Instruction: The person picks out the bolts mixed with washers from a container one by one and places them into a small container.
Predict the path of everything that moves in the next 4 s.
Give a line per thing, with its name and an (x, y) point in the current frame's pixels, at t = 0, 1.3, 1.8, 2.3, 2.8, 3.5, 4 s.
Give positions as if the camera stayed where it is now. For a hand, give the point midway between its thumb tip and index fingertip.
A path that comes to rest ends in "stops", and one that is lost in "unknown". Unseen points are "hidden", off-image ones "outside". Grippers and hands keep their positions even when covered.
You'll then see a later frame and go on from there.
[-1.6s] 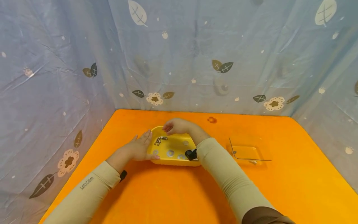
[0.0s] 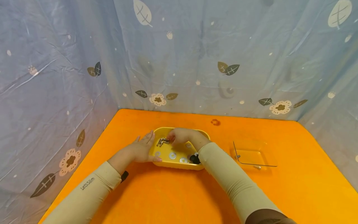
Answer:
small silver bolt: (167, 141) (168, 139) (171, 139) (172, 141) (171, 142) (169, 143) (170, 131)
right hand: (170, 144) (170, 144) (171, 142) (174, 144) (174, 145) (170, 146) (171, 134)

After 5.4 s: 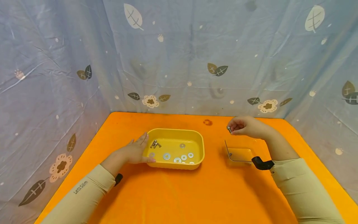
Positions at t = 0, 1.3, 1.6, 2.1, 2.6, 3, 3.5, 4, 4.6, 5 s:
small silver bolt: (229, 129) (234, 155) stops
right hand: (231, 132) (246, 137) (243, 132) (230, 122) (202, 116) (181, 120) (166, 125) (162, 133) (162, 143) (161, 144)

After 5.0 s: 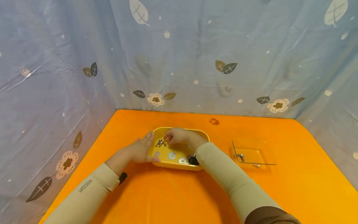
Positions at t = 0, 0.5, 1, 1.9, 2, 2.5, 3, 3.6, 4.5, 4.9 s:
small silver bolt: (164, 144) (164, 144) (165, 144) (165, 143) (165, 143) (167, 141) (173, 134) (190, 128) (226, 126) (244, 135)
right hand: (167, 143) (165, 146) (164, 147) (166, 148) (167, 147) (167, 142) (173, 135) (189, 128) (228, 129) (245, 136)

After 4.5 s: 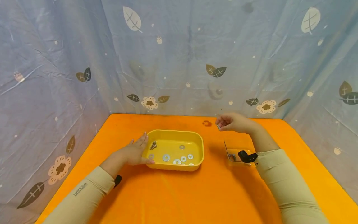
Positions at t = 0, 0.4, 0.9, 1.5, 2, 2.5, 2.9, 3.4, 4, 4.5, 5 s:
small silver bolt: (218, 126) (234, 133) (240, 136) (235, 157) (235, 157) hidden hidden hidden hidden hidden hidden
right hand: (219, 128) (235, 135) (242, 138) (242, 137) (231, 129) (199, 127) (175, 131) (159, 138) (156, 142) (156, 145) (159, 146)

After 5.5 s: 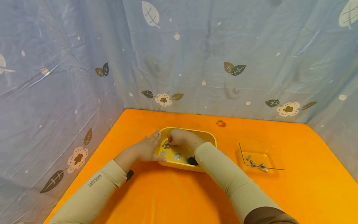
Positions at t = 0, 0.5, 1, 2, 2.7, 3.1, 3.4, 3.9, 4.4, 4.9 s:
small silver bolt: (169, 143) (174, 144) (181, 144) (179, 146) (180, 146) (179, 146) (179, 146) (179, 145) (189, 132) (218, 130)
right hand: (170, 145) (178, 145) (186, 147) (183, 150) (180, 149) (181, 149) (181, 148) (181, 146) (190, 136) (218, 133)

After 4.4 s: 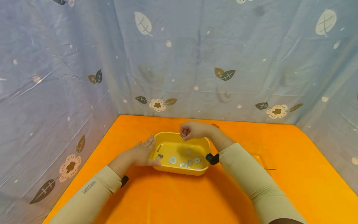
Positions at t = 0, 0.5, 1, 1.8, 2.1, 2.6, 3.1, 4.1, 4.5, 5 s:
small silver bolt: (182, 135) (210, 132) (236, 128) (250, 142) (251, 145) (239, 156) (239, 156) hidden hidden hidden
right hand: (183, 139) (210, 135) (238, 132) (252, 145) (253, 148) (253, 142) (241, 132) (184, 131) (171, 137) (166, 144)

